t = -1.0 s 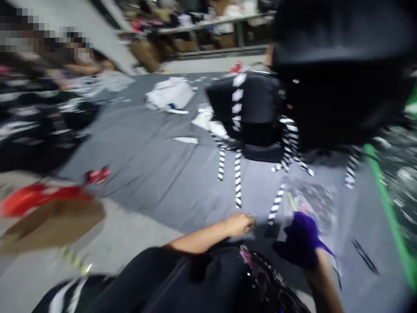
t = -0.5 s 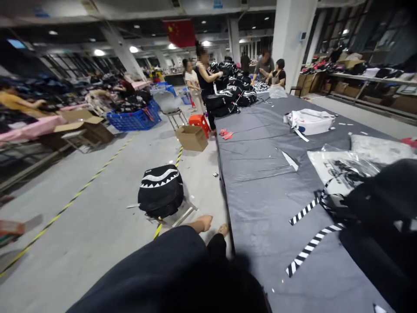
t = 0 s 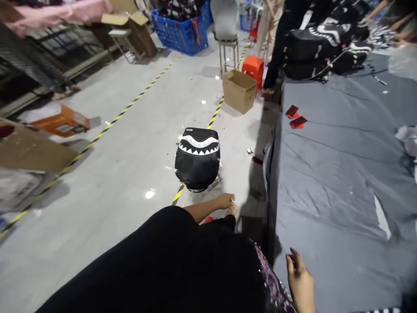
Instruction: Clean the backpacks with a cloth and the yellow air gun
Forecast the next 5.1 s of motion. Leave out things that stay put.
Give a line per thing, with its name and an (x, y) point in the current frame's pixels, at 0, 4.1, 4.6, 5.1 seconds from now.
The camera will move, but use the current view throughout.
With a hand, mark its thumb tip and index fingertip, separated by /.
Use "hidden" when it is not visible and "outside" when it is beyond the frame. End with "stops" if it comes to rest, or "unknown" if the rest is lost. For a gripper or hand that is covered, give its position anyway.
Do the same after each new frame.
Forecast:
red hang tag: (257, 161) hidden hidden (279, 99)

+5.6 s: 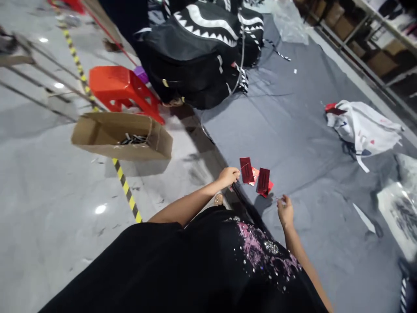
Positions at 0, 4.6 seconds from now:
bunch of red hang tags: (257, 177) outside
left hand: (240, 173)/(241, 176) outside
right hand: (279, 199)/(282, 195) outside

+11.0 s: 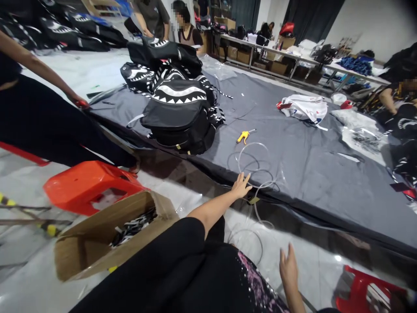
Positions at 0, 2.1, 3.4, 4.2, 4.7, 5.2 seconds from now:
yellow air gun: (244, 136) (342, 171) (260, 137) (249, 130) stops
black shark-teeth backpack: (177, 106) (272, 140) (256, 125) (249, 129) stops
white backpack: (304, 108) (304, 108) (304, 108) (307, 109) (310, 110) (316, 129)
left hand: (251, 187)/(248, 175) (257, 138)/(254, 142) (259, 134)/(259, 128) (261, 135)/(260, 126) (259, 135)/(257, 127) (265, 132)/(259, 127)

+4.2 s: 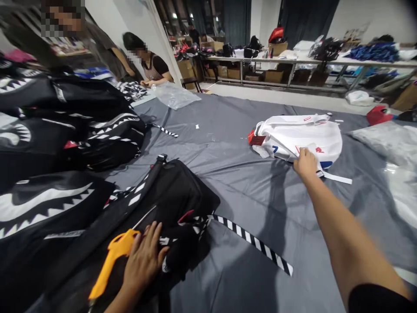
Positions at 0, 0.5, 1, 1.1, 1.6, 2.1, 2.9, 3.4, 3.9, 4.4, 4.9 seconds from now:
white backpack: (300, 139) (305, 141) (313, 255) (319, 299) outside outside outside hidden hidden outside hidden
left hand: (169, 247)/(162, 226) (171, 238)/(166, 219) (173, 245)/(161, 227) (170, 247)/(159, 227) outside outside outside unknown
right hand: (295, 161)/(300, 149) (298, 175)/(293, 170) unknown

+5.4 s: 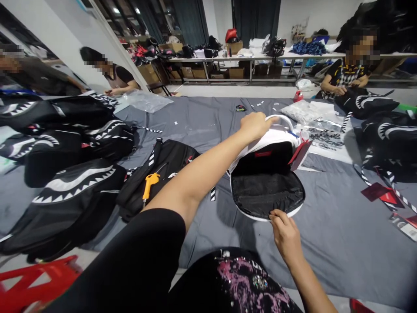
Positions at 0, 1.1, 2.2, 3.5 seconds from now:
white backpack: (267, 165) (267, 173) (277, 202) (274, 212)
left hand: (279, 117)/(264, 125) (278, 141)/(262, 141) (315, 271)/(294, 235) (245, 212)/(234, 207)
right hand: (275, 221)/(267, 219) (271, 227)/(262, 217) (306, 238)/(336, 234) unknown

